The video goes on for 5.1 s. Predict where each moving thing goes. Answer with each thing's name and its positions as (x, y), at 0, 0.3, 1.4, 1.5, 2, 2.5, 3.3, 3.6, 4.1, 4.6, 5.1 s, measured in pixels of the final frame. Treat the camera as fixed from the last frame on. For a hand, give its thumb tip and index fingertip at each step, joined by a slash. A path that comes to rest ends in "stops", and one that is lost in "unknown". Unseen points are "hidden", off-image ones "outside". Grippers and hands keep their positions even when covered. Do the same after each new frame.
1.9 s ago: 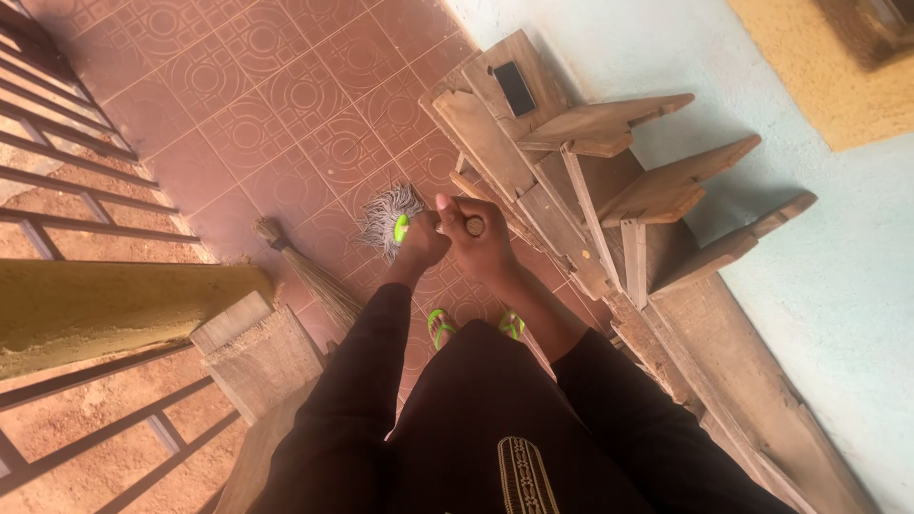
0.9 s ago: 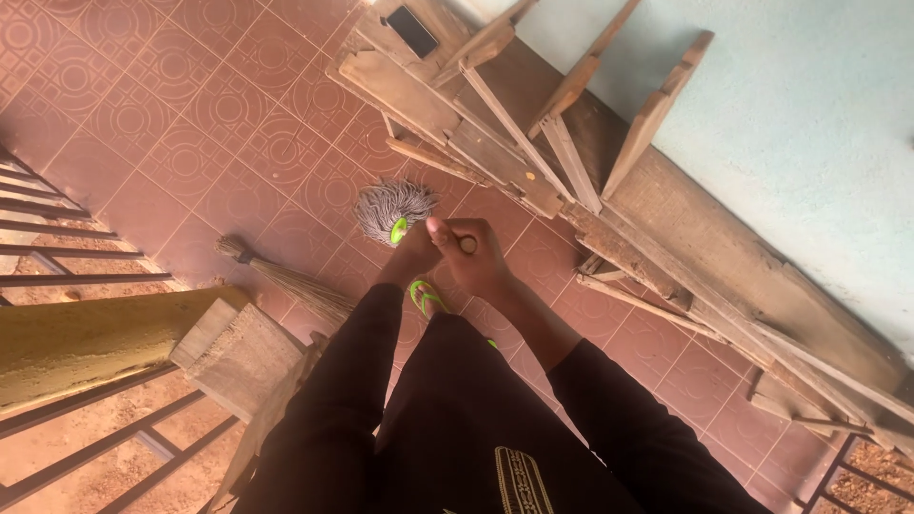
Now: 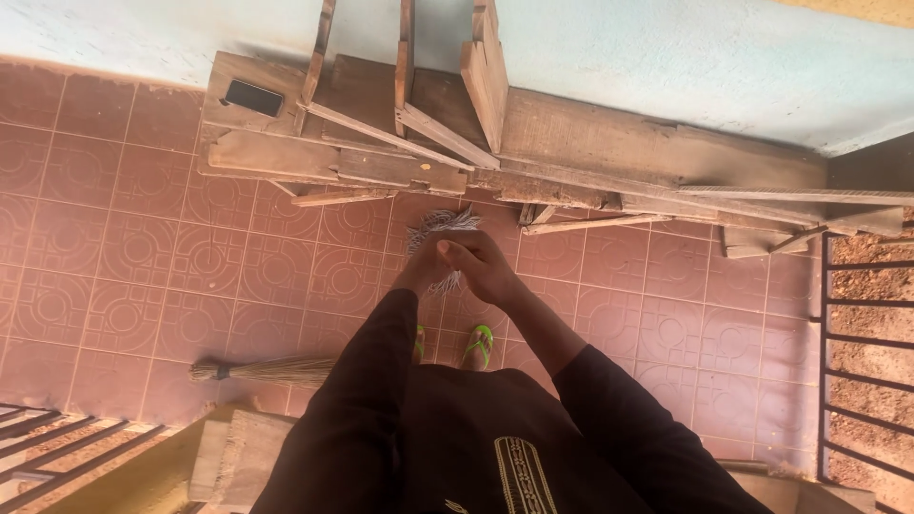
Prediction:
string mop with green cap and wooden handle: (444, 226) (370, 245) (457, 232) (444, 235) (544, 248) (639, 253) (753, 294) (743, 267) (757, 248) (758, 208) (817, 246)
left hand: (466, 254)/(464, 249) (437, 241)/(432, 237) (504, 259)/(497, 256) (508, 256)/(503, 250) (581, 282)/(575, 273) (650, 272)/(645, 271) (695, 319)/(688, 315) (740, 304)/(722, 297) (716, 295)/(714, 291) (734, 262)/(722, 256) (758, 292)/(753, 286)
right hand: (444, 241)/(448, 264) (414, 227)/(434, 248) (501, 231)/(492, 253) (518, 226)/(507, 251) (599, 247)/(593, 271) (711, 255)/(687, 272) (795, 304)/(776, 310) (836, 291)/(793, 302) (831, 250)/(808, 265) (854, 228)/(807, 242) (863, 247)/(829, 255)

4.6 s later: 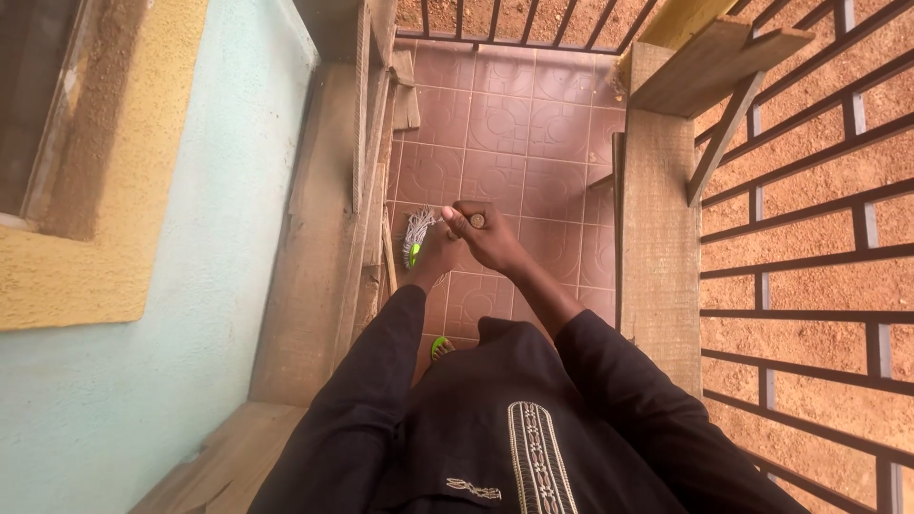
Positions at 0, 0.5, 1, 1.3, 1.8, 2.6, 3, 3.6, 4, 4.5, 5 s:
string mop with green cap and wooden handle: (416, 241) (451, 185) (454, 187) (466, 175) (494, 153) (559, 132) (538, 112) (399, 112) (468, 104) (544, 73) (464, 68)
left hand: (462, 233)/(455, 238) (490, 208)/(483, 209) (505, 188)/(498, 191) (507, 184)/(500, 185) (536, 154)/(529, 161) (569, 167)/(555, 173) (533, 160)/(526, 163) (452, 141)/(451, 142) (518, 132)/(514, 136) (562, 121)/(555, 115) (520, 90)/(515, 96)
right hand: (446, 210)/(457, 234) (464, 198)/(467, 208) (500, 146)/(507, 183) (494, 148)/(502, 174) (542, 112)/(552, 147) (537, 119)/(549, 146) (523, 91)/(528, 113) (443, 90)/(457, 120) (506, 61)/(506, 79) (577, 44)/(570, 67) (539, 29)/(542, 64)

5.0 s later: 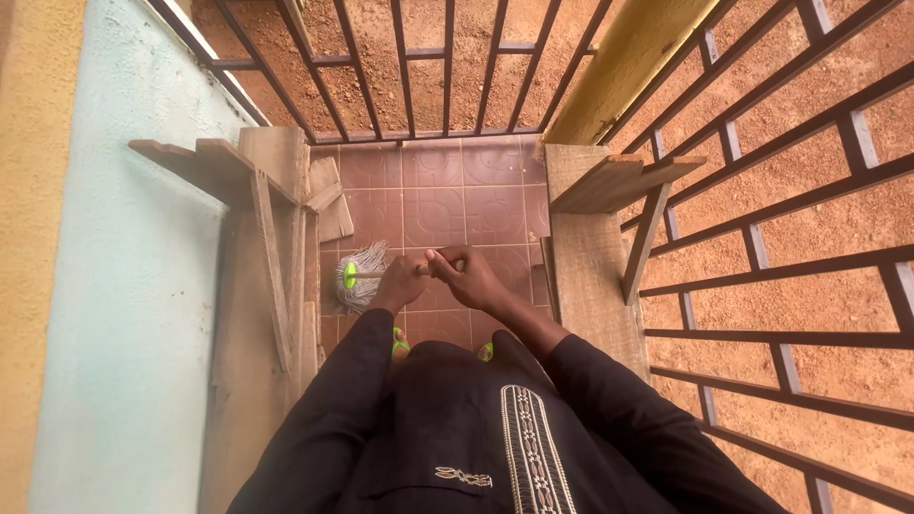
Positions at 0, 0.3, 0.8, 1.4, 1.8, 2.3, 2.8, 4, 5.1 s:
string mop with green cap and wooden handle: (363, 277) (400, 251) (450, 216) (330, 223) (418, 205) (481, 168) (365, 177) (374, 135) (482, 149)
left hand: (431, 268)/(428, 271) (453, 266)/(451, 268) (448, 254)/(452, 249) (397, 219)/(396, 224) (473, 213)/(467, 222) (500, 207)/(493, 206) (432, 183)/(432, 189) (433, 147)/(421, 153) (483, 200)/(480, 197)
right hand: (428, 254)/(440, 279) (421, 241)/(427, 255) (399, 233)/(420, 252) (384, 183)/(390, 214) (441, 176)/(454, 196) (477, 165)/(493, 187) (434, 138)/(440, 170) (425, 95)/(419, 124) (473, 137)/(482, 161)

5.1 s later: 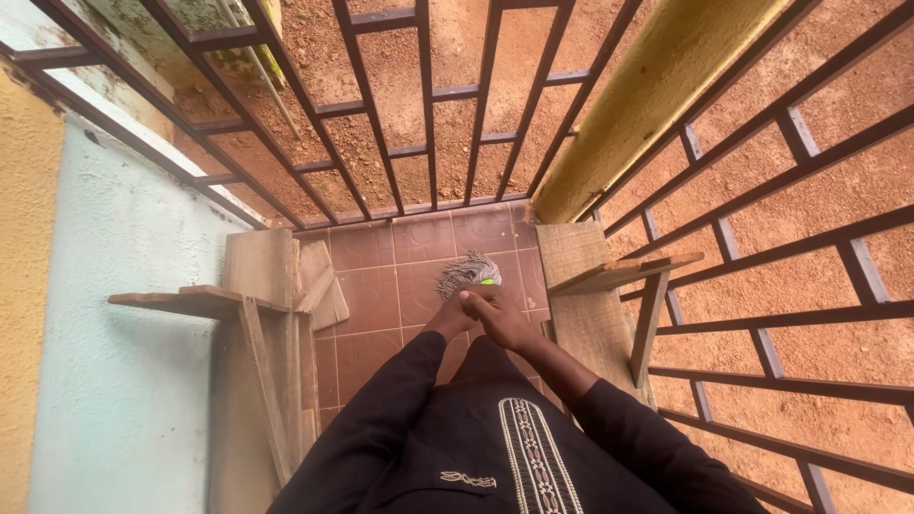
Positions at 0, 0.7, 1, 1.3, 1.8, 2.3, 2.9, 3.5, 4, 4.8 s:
string mop with green cap and wooden handle: (474, 277) (379, 297) (404, 294) (476, 290) (438, 291) (343, 326) (413, 315) (494, 302) (361, 330) (467, 319)
left hand: (479, 312)/(476, 309) (429, 304)/(425, 309) (459, 307)/(457, 307) (479, 326)/(482, 309) (455, 324)/(451, 314) (431, 283)/(417, 298) (481, 295)/(479, 302) (487, 332)/(478, 327) (427, 302)/(425, 306) (499, 331)/(500, 324)
right hand: (464, 292)/(477, 313) (412, 291)/(421, 314) (432, 287)/(445, 310) (435, 316)/(445, 325) (423, 326)/(447, 329) (409, 310)/(415, 293) (456, 287)/(461, 296) (446, 315)/(458, 333) (408, 286)/(417, 311) (488, 335)/(493, 350)

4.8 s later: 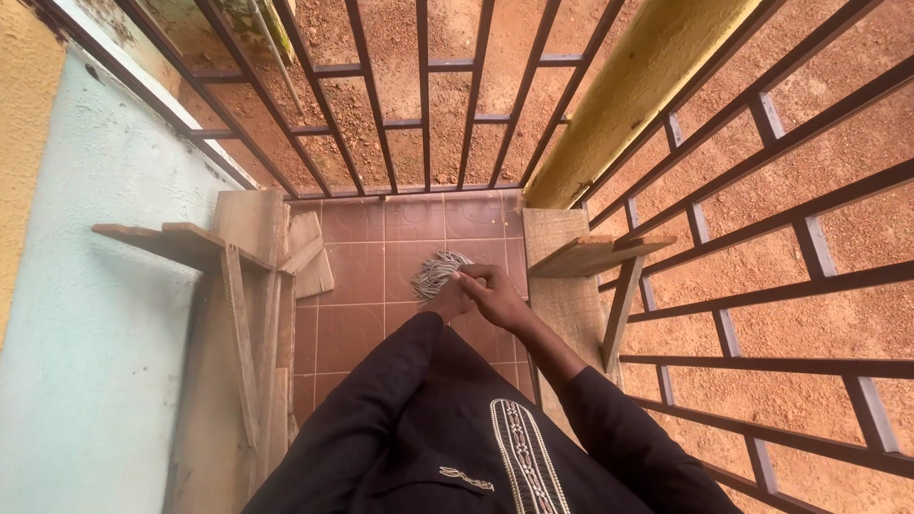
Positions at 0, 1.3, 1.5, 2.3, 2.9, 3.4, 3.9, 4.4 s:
string mop with green cap and wooden handle: (441, 273) (413, 283) (387, 288) (340, 310) (439, 297) (360, 318) (330, 312) (405, 318)
left hand: (475, 295)/(476, 289) (436, 327)/(432, 327) (423, 334)/(417, 331) (419, 303)/(414, 305) (479, 315)/(473, 312) (415, 308)/(409, 308) (392, 329)/(385, 321) (424, 357)/(424, 344)
right hand: (455, 275)/(459, 292) (371, 320)/(394, 334) (378, 319)/(399, 339) (381, 295)/(397, 314) (439, 310)/(452, 320) (384, 301)/(397, 324) (311, 316)/(332, 339) (348, 343)/(369, 360)

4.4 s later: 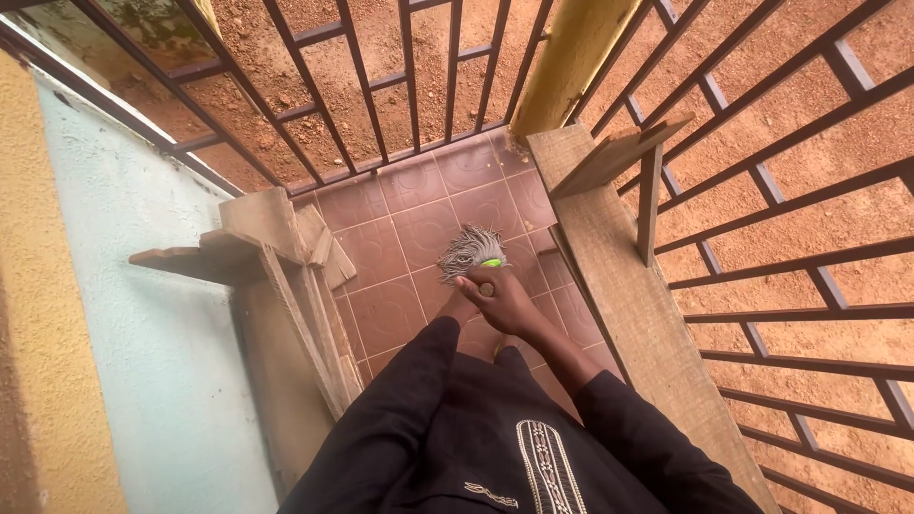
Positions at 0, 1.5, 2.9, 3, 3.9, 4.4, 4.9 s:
string mop with green cap and wooden handle: (478, 256) (535, 247) (457, 285) (481, 268) (400, 318) (463, 280) (542, 237)
left hand: (494, 294)/(489, 283) (525, 277)/(524, 271) (507, 283)/(499, 285) (518, 282)/(509, 282) (457, 288)/(451, 293) (510, 270)/(506, 272) (531, 273)/(526, 271)
right hand: (457, 279)/(476, 292) (513, 290)/(534, 296) (500, 272)/(511, 290) (508, 270)/(521, 283) (466, 264)/(488, 286) (508, 250)/(528, 273) (523, 256)/(534, 270)

